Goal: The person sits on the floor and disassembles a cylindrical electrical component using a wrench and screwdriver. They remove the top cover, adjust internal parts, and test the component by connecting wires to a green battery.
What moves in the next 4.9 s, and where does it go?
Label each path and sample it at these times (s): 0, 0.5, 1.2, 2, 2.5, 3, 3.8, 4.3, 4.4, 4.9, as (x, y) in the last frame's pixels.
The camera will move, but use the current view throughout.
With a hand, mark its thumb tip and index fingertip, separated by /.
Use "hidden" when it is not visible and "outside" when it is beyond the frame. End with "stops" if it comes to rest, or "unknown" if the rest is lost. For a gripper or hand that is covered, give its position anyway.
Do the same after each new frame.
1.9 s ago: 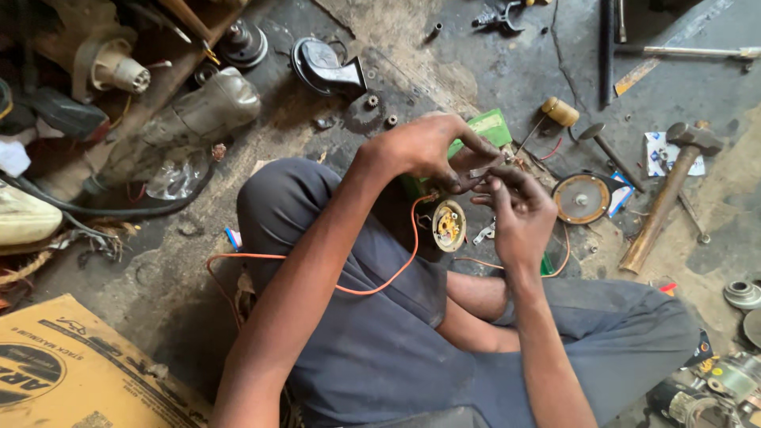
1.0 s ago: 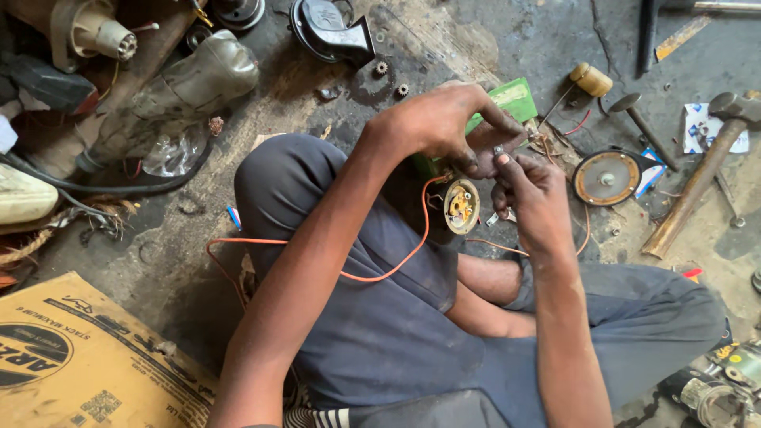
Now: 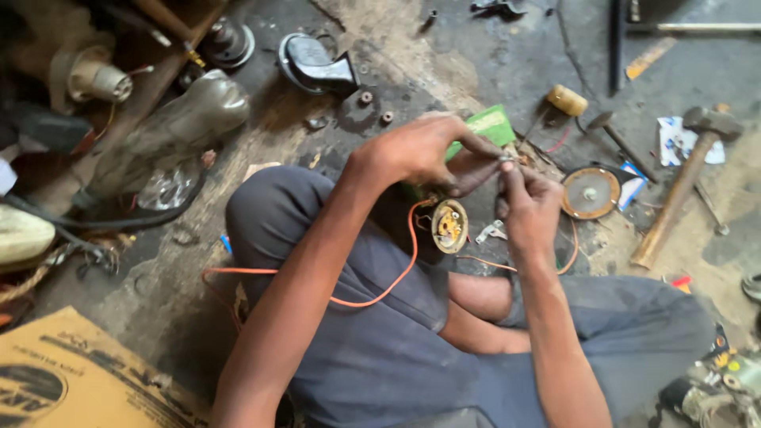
small metal contact piece: (505, 159) (464, 185) hidden hidden hidden (519, 167) (509, 161) (466, 182) (510, 158) hidden
right hand: (502, 170)/(490, 197) (474, 186)/(465, 201) (484, 182)/(472, 189) (712, 267)/(668, 319) (656, 263)/(636, 308) (518, 170)/(506, 195) (508, 169)/(497, 187) (477, 181)/(473, 194) (505, 167)/(498, 185) (500, 205)/(501, 197)

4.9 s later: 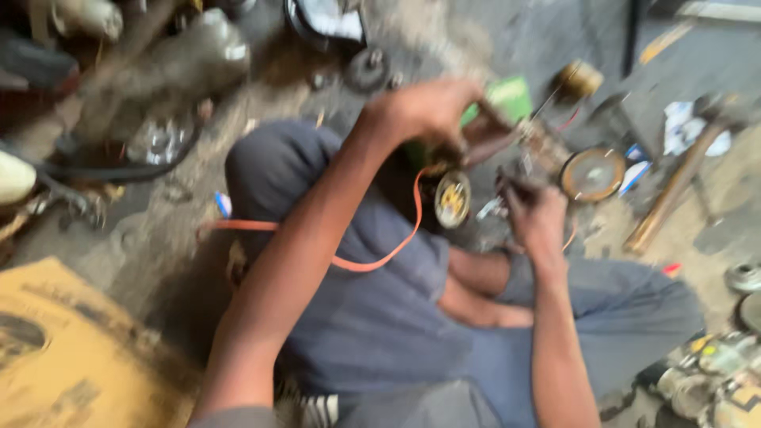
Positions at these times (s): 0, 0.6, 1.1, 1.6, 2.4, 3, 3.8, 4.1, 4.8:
flat metal contact bracket: (490, 209) (490, 209) (490, 209) (490, 209) (523, 235) (502, 203) (490, 166) (525, 144) (477, 166)
left hand: (460, 170)/(502, 123) (457, 168)/(512, 126) (463, 165)/(516, 123) (462, 163)/(516, 123) (465, 164)/(516, 123) (479, 164)/(529, 126) (476, 170)/(526, 131) (470, 170)/(525, 135) (464, 166)/(517, 132)
right hand: (501, 183)/(503, 175) (536, 213)/(531, 201) (527, 218)/(520, 206) (516, 195)/(519, 186) (532, 218)/(532, 215) (527, 185)/(522, 180) (502, 166)/(492, 184) (525, 152)/(514, 171) (486, 172)/(478, 183)

